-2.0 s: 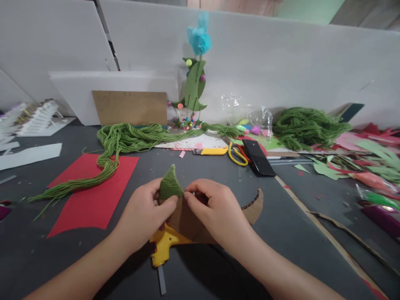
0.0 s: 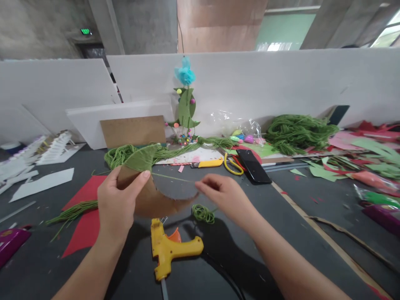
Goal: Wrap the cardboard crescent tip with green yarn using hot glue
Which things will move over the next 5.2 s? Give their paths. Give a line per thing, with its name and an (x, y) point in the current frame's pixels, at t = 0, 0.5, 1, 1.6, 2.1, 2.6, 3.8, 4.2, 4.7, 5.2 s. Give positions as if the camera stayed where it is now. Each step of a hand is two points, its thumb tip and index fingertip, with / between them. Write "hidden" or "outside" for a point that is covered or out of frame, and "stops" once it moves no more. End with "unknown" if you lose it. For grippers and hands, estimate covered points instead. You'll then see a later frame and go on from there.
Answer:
cardboard crescent with green yarn tip: (150, 197) (173, 244) (177, 244) (180, 238) (144, 247) (147, 244) (165, 227) (166, 218) (155, 197) (143, 193)
yellow hot glue gun: (169, 247) (169, 247) (169, 247) (169, 247) (169, 247) (169, 247) (169, 247) (169, 247) (162, 249) (182, 213)
loose green yarn strand: (201, 212) (181, 214) (195, 214) (195, 213) (202, 216) (208, 213) (196, 215) (192, 213) (183, 215) (183, 215)
left hand: (150, 170)/(142, 166) (181, 196)/(178, 192) (183, 198)/(182, 193) (183, 194)/(181, 196) (179, 199)/(191, 196) (182, 199)/(197, 197) (175, 198)/(173, 209) (170, 190)/(164, 206) (156, 180)/(150, 194) (144, 173)/(140, 186)
right hand: (196, 183)/(200, 193) (180, 206)/(181, 206) (186, 198)/(189, 205) (185, 194)/(190, 200) (192, 194)/(193, 199) (195, 188)/(205, 192) (186, 192)/(194, 201) (185, 194)/(188, 190) (177, 256)/(170, 237) (180, 238)/(183, 215)

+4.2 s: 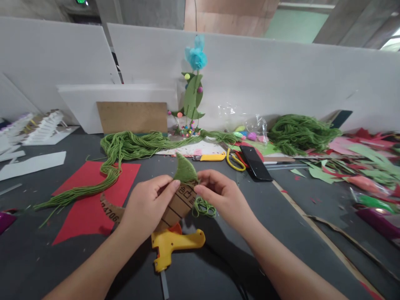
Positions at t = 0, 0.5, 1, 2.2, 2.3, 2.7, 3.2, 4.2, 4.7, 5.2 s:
cardboard crescent with green yarn tip: (173, 210) (159, 188) (146, 182) (161, 197) (161, 196) (161, 196) (162, 196) (162, 196) (161, 196) (149, 189)
yellow hot glue gun: (170, 242) (166, 240) (195, 205) (202, 193) (202, 193) (202, 193) (202, 193) (202, 193) (200, 192) (174, 236)
loose green yarn strand: (204, 207) (191, 209) stops
left hand: (178, 181)/(170, 198) (161, 170)/(153, 184) (148, 161)/(143, 175) (165, 170)/(160, 184) (165, 170)/(161, 184) (165, 169)/(161, 184) (165, 169)/(161, 184) (166, 168)/(162, 182) (164, 169)/(158, 183) (153, 162)/(146, 176)
right hand: (195, 186)/(197, 182) (181, 250)/(173, 230) (189, 232)/(192, 208) (189, 197)/(193, 203) (189, 198)/(194, 203) (189, 197)/(199, 205) (188, 197)/(199, 206) (189, 197)/(200, 206) (191, 195)/(202, 205) (176, 252)/(180, 232)

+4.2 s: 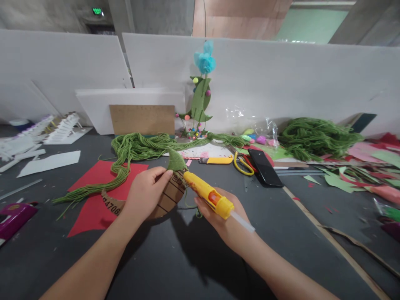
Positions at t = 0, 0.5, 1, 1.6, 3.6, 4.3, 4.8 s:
cardboard crescent with green yarn tip: (169, 197) (168, 197) (156, 190) (159, 191) (168, 195) (166, 187) (181, 205)
yellow hot glue gun: (208, 196) (206, 195) (179, 238) (216, 196) (212, 194) (174, 233) (181, 240)
left hand: (173, 170)/(169, 184) (171, 171)/(165, 184) (160, 164)/(154, 177) (163, 165)/(158, 179) (172, 172)/(166, 186) (165, 167)/(158, 181) (182, 181)/(171, 197)
right hand: (196, 199)/(206, 209) (197, 198)/(208, 208) (181, 253)/(185, 234) (199, 199)/(202, 202) (199, 196)/(210, 210) (182, 252)/(184, 227) (195, 198)/(199, 183)

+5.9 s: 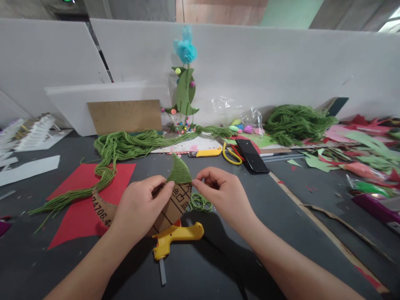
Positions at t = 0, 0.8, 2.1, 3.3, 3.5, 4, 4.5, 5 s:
cardboard crescent with green yarn tip: (170, 210) (171, 210) (170, 209) (178, 178) (168, 180) (179, 222) (195, 225) (200, 205)
loose green yarn strand: (201, 203) (201, 202) (194, 205) (207, 210) (194, 220) (205, 224) (215, 228) (226, 233)
left hand: (172, 183)/(165, 197) (173, 182)/(165, 196) (177, 190)/(169, 197) (179, 191)/(170, 179) (175, 190)/(171, 181) (175, 227)/(181, 188) (180, 209)/(187, 183) (182, 196)/(188, 185)
right hand: (195, 181)/(197, 186) (193, 181)/(194, 186) (191, 192)/(192, 198) (197, 169)/(198, 177) (185, 174)/(186, 182) (183, 189)/(183, 197) (193, 185)/(195, 194) (195, 174)/(196, 177)

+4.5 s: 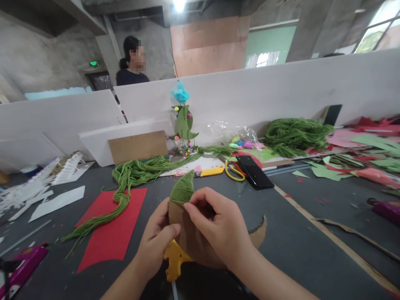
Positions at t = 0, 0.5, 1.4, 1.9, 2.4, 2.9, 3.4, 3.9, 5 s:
cardboard crescent with green yarn tip: (193, 237) (196, 220) (188, 214) (188, 216) (190, 220) (192, 223) (194, 224) (194, 222) (190, 220)
loose green yarn strand: (207, 238) (216, 241) (204, 236) (206, 237) (208, 243) (213, 246) (215, 247) (214, 241) (212, 243)
left hand: (181, 224)/(186, 203) (181, 213)/(186, 205) (172, 200)/(171, 204) (171, 200)/(169, 205) (173, 201)/(170, 205) (172, 199)/(171, 206) (166, 195)/(170, 206) (171, 201)/(171, 200) (174, 201)/(176, 203)
right hand: (189, 204)/(191, 211) (190, 195)/(192, 197) (189, 195)/(191, 196) (187, 197)/(191, 200) (187, 199)/(189, 199) (189, 198)/(189, 202) (189, 199)/(191, 203) (189, 196)/(191, 198) (185, 197)/(188, 200)

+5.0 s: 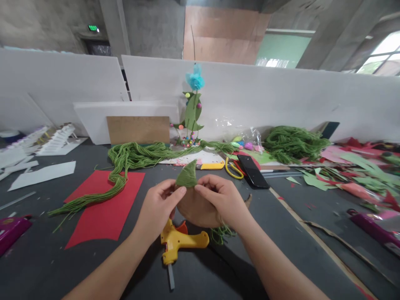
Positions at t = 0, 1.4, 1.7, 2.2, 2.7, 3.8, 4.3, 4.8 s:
cardboard crescent with green yarn tip: (200, 208) (205, 206) (204, 208) (197, 200) (181, 181) (181, 196) stops
yellow hot glue gun: (176, 239) (176, 239) (176, 239) (176, 239) (170, 237) (206, 198) (205, 201) (204, 201)
left hand: (186, 188)/(185, 190) (177, 180)/(170, 202) (184, 186)/(182, 189) (185, 186)/(178, 194) (170, 175)/(163, 181) (170, 181)/(162, 189) (170, 183)/(164, 191) (170, 184)/(164, 192)
right hand: (196, 186)/(197, 189) (202, 182)/(204, 185) (200, 187)/(202, 192) (197, 187)/(197, 182) (182, 242)/(180, 227) (193, 200)/(195, 203) (192, 202)/(198, 208) (192, 201)/(188, 202)

